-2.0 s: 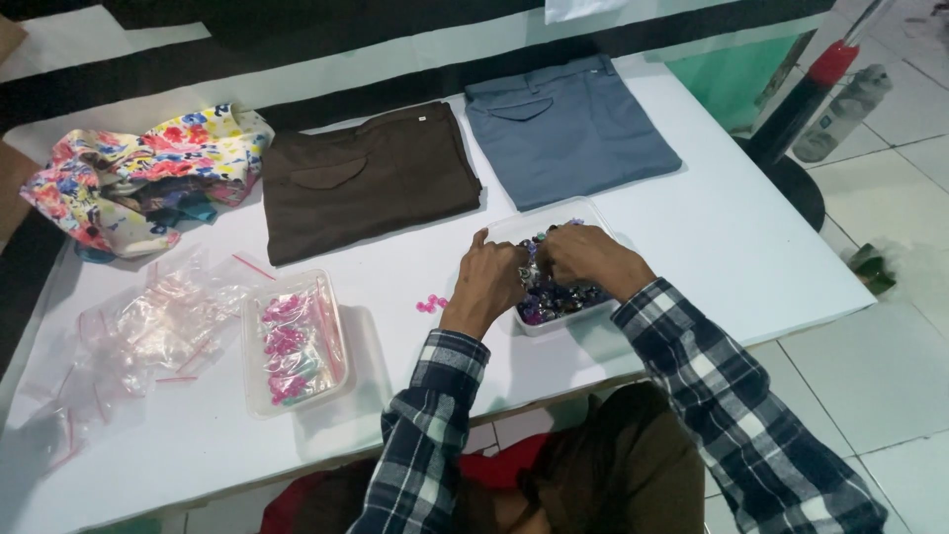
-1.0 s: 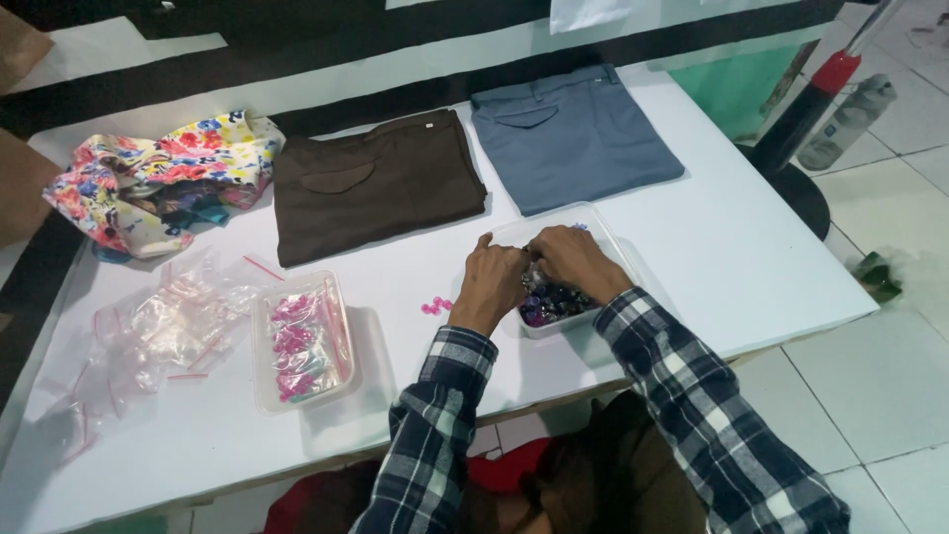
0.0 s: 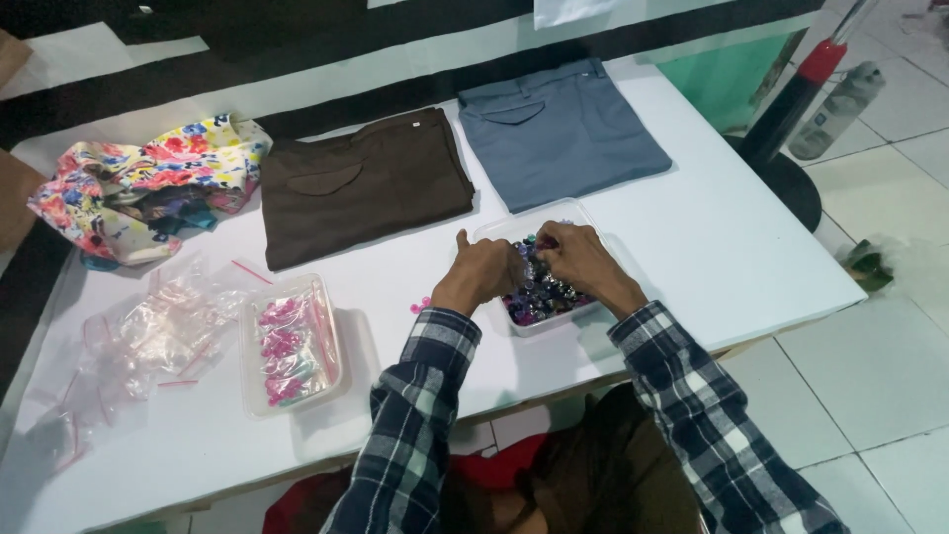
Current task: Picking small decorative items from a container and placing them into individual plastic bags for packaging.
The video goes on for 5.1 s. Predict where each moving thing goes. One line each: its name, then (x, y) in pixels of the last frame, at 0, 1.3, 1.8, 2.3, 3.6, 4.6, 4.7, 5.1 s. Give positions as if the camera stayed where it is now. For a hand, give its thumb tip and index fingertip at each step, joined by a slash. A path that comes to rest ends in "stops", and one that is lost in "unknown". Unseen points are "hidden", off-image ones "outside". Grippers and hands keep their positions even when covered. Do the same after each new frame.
left hand: (504, 280)/(515, 272) (512, 270)/(522, 251) (524, 286)/(528, 277) (512, 253)/(519, 251) (502, 270)/(515, 258) (506, 263)/(514, 264) (508, 262)/(516, 260) (516, 255)/(521, 250)

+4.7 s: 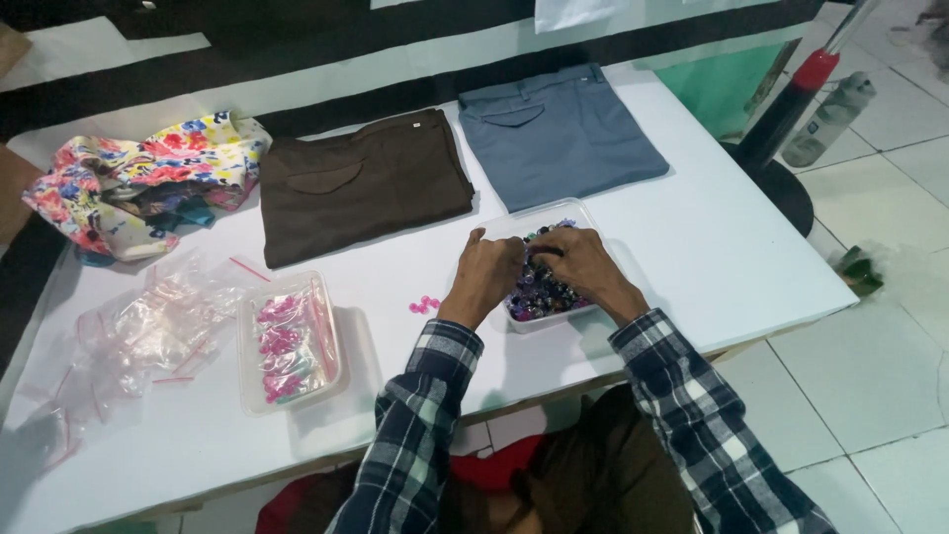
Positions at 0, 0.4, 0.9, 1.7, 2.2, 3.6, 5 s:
left hand: (511, 265)/(518, 263) (519, 257)/(523, 253) (422, 277)/(417, 266) (413, 306)/(405, 302) (418, 320)/(411, 301) (417, 329)/(410, 292) (438, 310)/(440, 290)
right hand: (534, 257)/(527, 245) (532, 253)/(526, 241) (525, 241)/(526, 228) (462, 272)/(456, 258) (419, 317)/(419, 308) (426, 317)/(418, 294) (466, 336)/(458, 317)

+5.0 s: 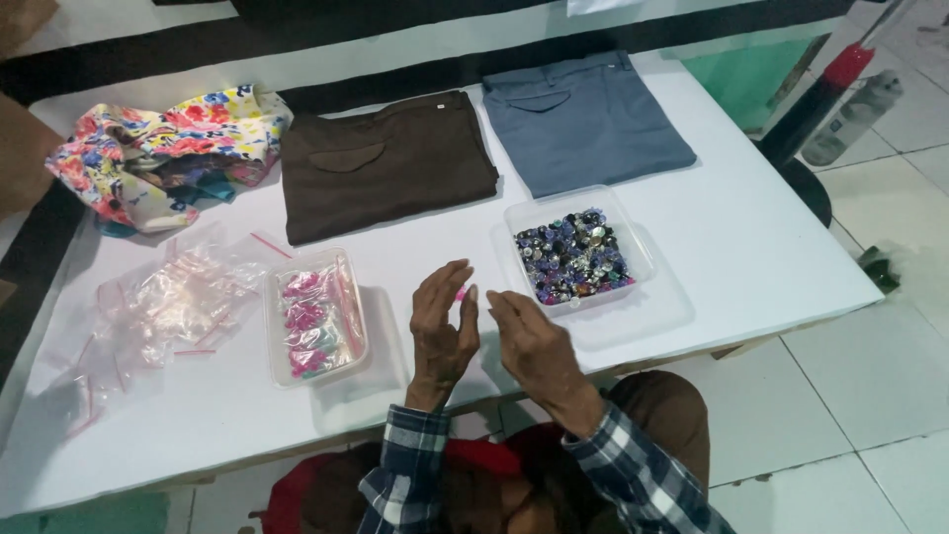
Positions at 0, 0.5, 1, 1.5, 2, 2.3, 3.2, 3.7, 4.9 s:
left hand: (471, 290)/(474, 270) (545, 286)/(559, 281) (531, 252)/(550, 245) (527, 253)/(544, 238) (540, 249)/(549, 242) (557, 228)/(564, 215) (441, 309)/(438, 297) (439, 316)/(432, 295) (436, 314)/(427, 287)
right hand: (497, 318)/(489, 299) (577, 283)/(562, 284) (560, 257)/(541, 252) (557, 249)/(552, 238) (563, 234)/(562, 231) (572, 222)/(561, 213) (453, 311)/(444, 294) (458, 314)/(461, 279) (446, 306)/(443, 278)

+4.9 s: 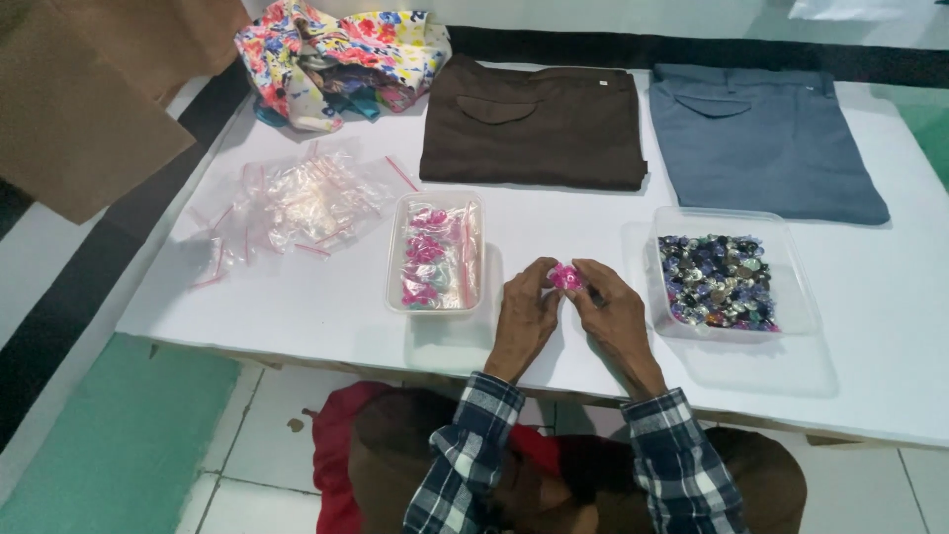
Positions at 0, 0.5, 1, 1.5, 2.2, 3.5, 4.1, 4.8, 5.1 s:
small clear zip bag: hidden hidden hidden hidden (296, 256) (256, 300) (452, 366) (589, 335) (599, 312)
left hand: (559, 294)/(561, 264) (544, 330)/(543, 304) (321, 335)/(320, 329) (300, 252)/(299, 219) (286, 242)/(276, 224) (241, 290)/(263, 306) (462, 384)/(442, 361) (589, 336)/(578, 327) (578, 347)/(551, 321)
right hand: (569, 289)/(574, 260) (556, 293)/(576, 261) (351, 381)/(334, 349) (309, 283)/(301, 240) (314, 265)/(312, 257) (284, 311)/(280, 295) (491, 364)/(479, 346) (609, 351)/(605, 337) (607, 337)/(607, 335)

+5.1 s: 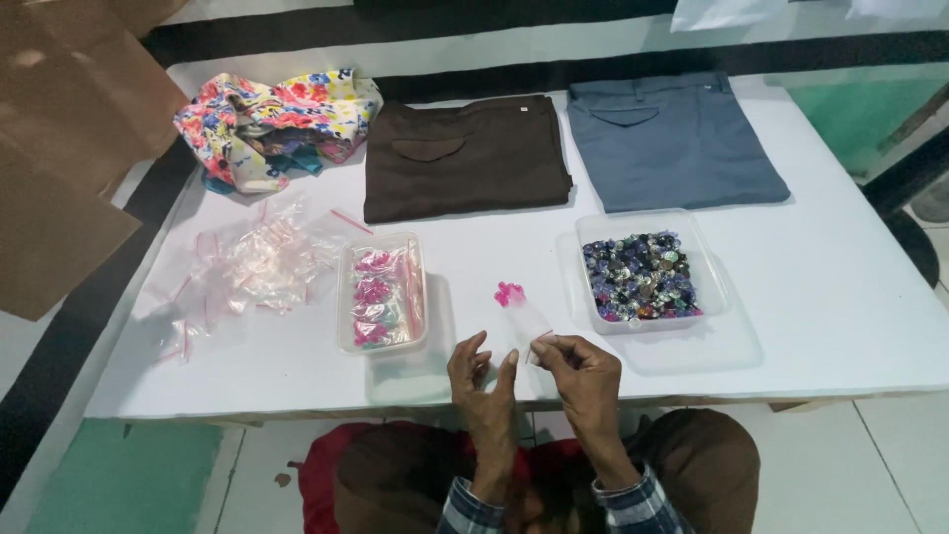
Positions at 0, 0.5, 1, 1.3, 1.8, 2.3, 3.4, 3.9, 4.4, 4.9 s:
small clear zip bag: (525, 322) (494, 334) (509, 341) (516, 341) (505, 338) (512, 333) (490, 338) (469, 314) stops
left hand: (513, 357)/(486, 337) (508, 353)/(509, 348) (505, 353)/(511, 349) (515, 361)/(509, 343) (496, 349)/(495, 340) (513, 356)/(519, 341) (487, 351)/(493, 349) (459, 315)/(470, 302) stops
right hand: (534, 344)/(536, 342) (518, 357)/(508, 339) (514, 360)/(506, 352) (520, 353)/(535, 343) (540, 364)/(514, 343) (543, 340)/(521, 338) (511, 339)/(501, 335) (535, 302)/(526, 291) (536, 304)/(532, 294) (537, 311)/(532, 301)

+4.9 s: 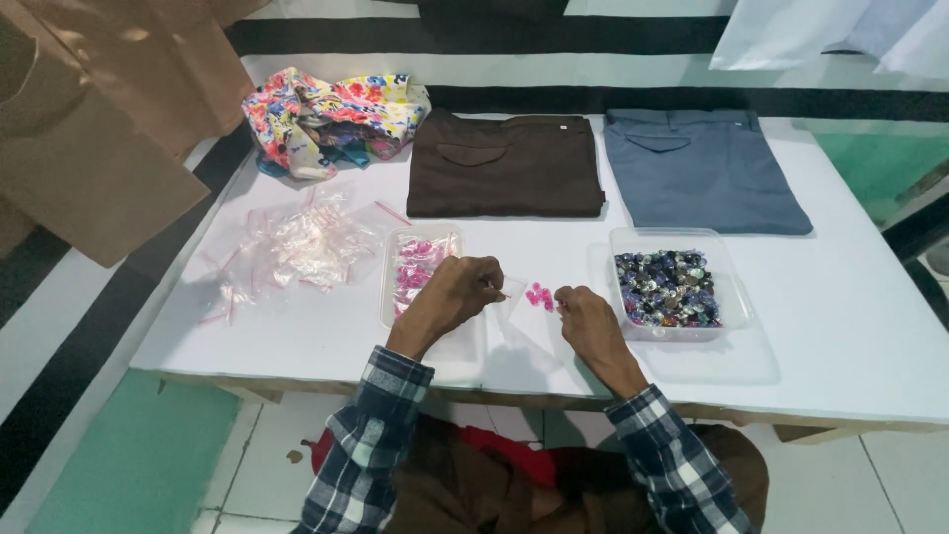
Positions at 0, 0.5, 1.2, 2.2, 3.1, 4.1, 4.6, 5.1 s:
bunch of small pink buttons: (540, 297) (540, 297) (540, 297) (540, 297) (540, 297) (509, 306) stops
right hand: (563, 309)/(558, 299) (517, 286)/(508, 266) (527, 289)/(521, 280) (546, 294)/(550, 287) (554, 304)/(534, 290) (557, 278)/(553, 265) (537, 303)/(537, 290) (539, 281)/(541, 273)

